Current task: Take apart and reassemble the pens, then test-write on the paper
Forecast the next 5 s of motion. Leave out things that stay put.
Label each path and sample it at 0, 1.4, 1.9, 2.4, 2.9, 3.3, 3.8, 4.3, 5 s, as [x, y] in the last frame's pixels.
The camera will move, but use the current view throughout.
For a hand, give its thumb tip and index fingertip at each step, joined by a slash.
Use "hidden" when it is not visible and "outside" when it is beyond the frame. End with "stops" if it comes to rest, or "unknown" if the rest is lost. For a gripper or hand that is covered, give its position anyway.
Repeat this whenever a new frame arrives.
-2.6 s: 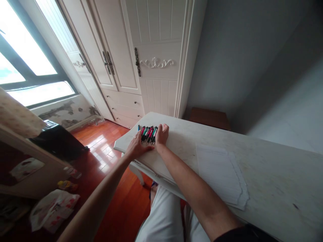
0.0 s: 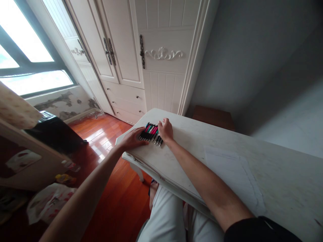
left hand: [149, 142]/[147, 128] [150, 144]/[147, 127] [151, 144]/[148, 127] [151, 143]/[148, 128] [143, 131]/[145, 126] [143, 130]/[144, 126] [144, 131]/[144, 127] [143, 134]/[144, 131] [162, 134]/[161, 128]
right hand: [160, 121]/[162, 119] [166, 121]/[167, 119] [160, 126]/[162, 124] [160, 126]/[162, 124] [162, 128]/[166, 124] [159, 131]/[162, 126] [169, 137]/[173, 129] [254, 148]/[250, 143] [250, 153]/[245, 147]

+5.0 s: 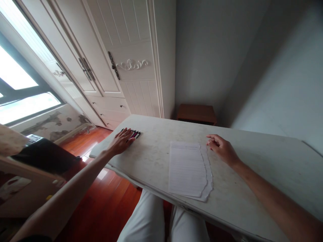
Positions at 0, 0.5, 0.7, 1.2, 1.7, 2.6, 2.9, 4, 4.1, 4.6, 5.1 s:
white pen with black clip: [137, 135] [137, 135] [137, 135] [137, 135] [137, 135] [155, 135] [178, 129] [176, 133] [177, 132] [187, 134] [186, 136]
black pen grip section: hidden hidden hidden hidden hidden hidden [176, 137] [186, 136] [187, 135] [196, 135] [196, 136]
left hand: [134, 138]/[135, 133] [136, 140]/[136, 134] [137, 140]/[136, 133] [134, 141]/[134, 139] [134, 140]/[133, 139] [152, 138]/[151, 137] [176, 132]/[176, 130] [182, 134]/[181, 133] [181, 131]/[181, 131] [181, 131]/[180, 130] [179, 132]/[179, 134]
right hand: [208, 142]/[206, 138] [208, 142]/[206, 138] [208, 142]/[206, 138] [209, 143]/[206, 138] [209, 142]/[206, 138] [209, 142]/[206, 138] [209, 143]/[206, 138] [192, 137]/[191, 143] [194, 135]/[193, 143] [204, 133]/[204, 143] [204, 134]/[205, 145]

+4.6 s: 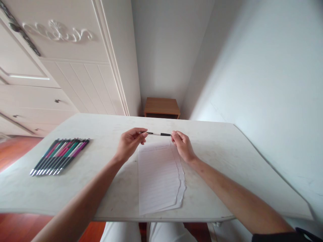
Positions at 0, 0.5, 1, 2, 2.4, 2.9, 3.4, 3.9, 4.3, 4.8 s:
white pen with black clip: [155, 134] [155, 135] [155, 137] [157, 136] [155, 138] [156, 136] [156, 136] [155, 137] [150, 134] [149, 137]
black pen grip section: [165, 134] [165, 136] [165, 137] [166, 136] [165, 138] [166, 136] [166, 136] [165, 136] [160, 135] [158, 139]
left hand: [148, 134]/[147, 131] [146, 134]/[146, 136] [142, 130]/[140, 146] [148, 135]/[145, 134] [144, 131]/[144, 145] [149, 137]/[147, 138] [146, 135]/[146, 136] [144, 133]/[142, 144] [138, 131]/[138, 141] [138, 132]/[139, 136]
right hand: [173, 131]/[174, 142] [173, 133]/[175, 143] [173, 133]/[175, 143] [174, 133]/[176, 143] [173, 133]/[175, 144] [174, 133]/[176, 143] [174, 133]/[176, 143] [175, 132]/[176, 142] [174, 134]/[174, 140] [176, 138]/[171, 139]

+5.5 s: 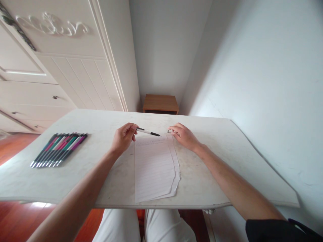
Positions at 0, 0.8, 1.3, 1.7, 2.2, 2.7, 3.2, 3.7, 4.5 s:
white pen with black clip: [146, 132] [149, 133] [154, 131] [154, 132] [154, 133] [153, 133] stops
black pen grip section: [155, 134] [157, 136] [163, 133] [162, 134] stops
left hand: [136, 126]/[138, 130] [140, 126]/[142, 129] [146, 132]/[145, 128] [145, 131]/[144, 128] [143, 132]/[144, 131] [142, 130]/[142, 134] [140, 128]/[140, 137] [142, 130]/[141, 139] [142, 130]/[141, 137]
right hand: [173, 132]/[167, 130] [161, 138]/[160, 139] [165, 131]/[165, 139] [164, 132]/[165, 139] [164, 132]/[165, 140] stops

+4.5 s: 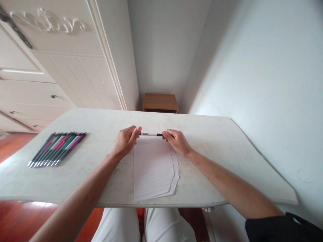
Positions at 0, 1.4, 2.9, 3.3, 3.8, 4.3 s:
white pen with black clip: [151, 134] [152, 134] [150, 134] [148, 134] [144, 130] [140, 129]
black pen grip section: [159, 134] [161, 134] [161, 134] [160, 135] [163, 131] [165, 130]
left hand: [141, 129]/[140, 136] [146, 133]/[143, 130] [147, 135]/[144, 134] [143, 130]/[137, 142] [138, 126]/[136, 138] [135, 125]/[135, 135]
right hand: [163, 132]/[164, 141] [164, 131]/[165, 140] [164, 131]/[166, 140] [163, 131]/[165, 140] [166, 130]/[167, 136] [168, 132]/[169, 132]

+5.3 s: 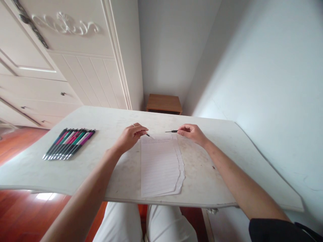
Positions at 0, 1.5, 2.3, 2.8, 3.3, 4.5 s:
black pen grip section: [175, 131] [172, 132] [182, 127] [179, 131] stops
left hand: [146, 132]/[148, 133] [160, 136]/[160, 134] [155, 133]/[156, 133] stops
right hand: [177, 133]/[178, 133] [174, 135]/[175, 132] [183, 129]/[183, 127] [181, 133]/[180, 130] [179, 132]/[178, 128] [178, 133]/[178, 134]

